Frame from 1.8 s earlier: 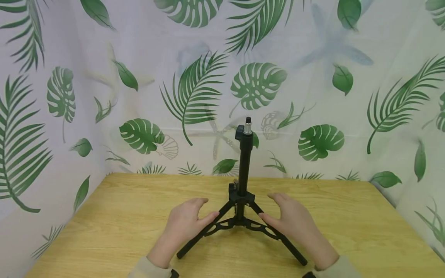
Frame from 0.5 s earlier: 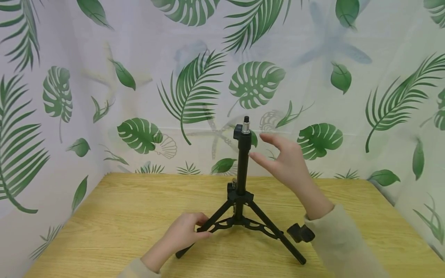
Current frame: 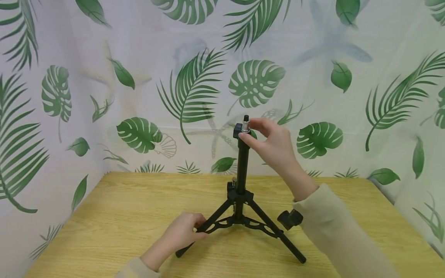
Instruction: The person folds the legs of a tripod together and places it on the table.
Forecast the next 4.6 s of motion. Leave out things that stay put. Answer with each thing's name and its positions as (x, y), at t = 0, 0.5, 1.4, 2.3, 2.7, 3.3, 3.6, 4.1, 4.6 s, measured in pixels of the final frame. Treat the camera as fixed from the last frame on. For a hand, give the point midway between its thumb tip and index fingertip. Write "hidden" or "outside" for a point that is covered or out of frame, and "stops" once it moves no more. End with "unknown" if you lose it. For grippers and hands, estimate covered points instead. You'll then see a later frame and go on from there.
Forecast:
left hand: (216, 225) (212, 227) (215, 226) (222, 220) (225, 217) (230, 211) (233, 209) (236, 207) (238, 205)
right hand: (249, 130) (247, 129) (249, 137) (250, 144) stops

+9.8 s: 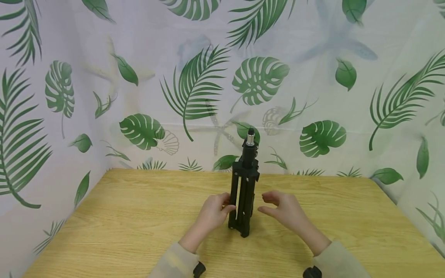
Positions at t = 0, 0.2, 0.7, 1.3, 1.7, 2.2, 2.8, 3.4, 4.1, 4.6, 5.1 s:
left hand: (241, 198) (241, 198) (242, 198) (239, 192) (240, 203) (244, 205) (245, 205) (244, 204) (244, 203) (243, 203) (234, 179)
right hand: (263, 197) (263, 196) (261, 196) (261, 198) (262, 199) (262, 201) (260, 202) (255, 200) (255, 207) (253, 217) (252, 218)

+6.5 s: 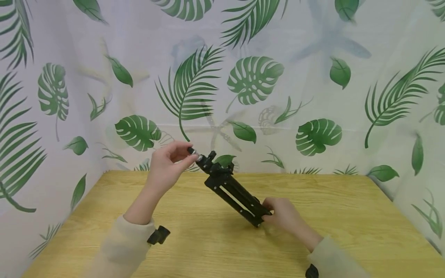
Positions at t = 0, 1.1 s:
black folding tripod: (232, 191) (229, 219)
left hand: (206, 152) (187, 212)

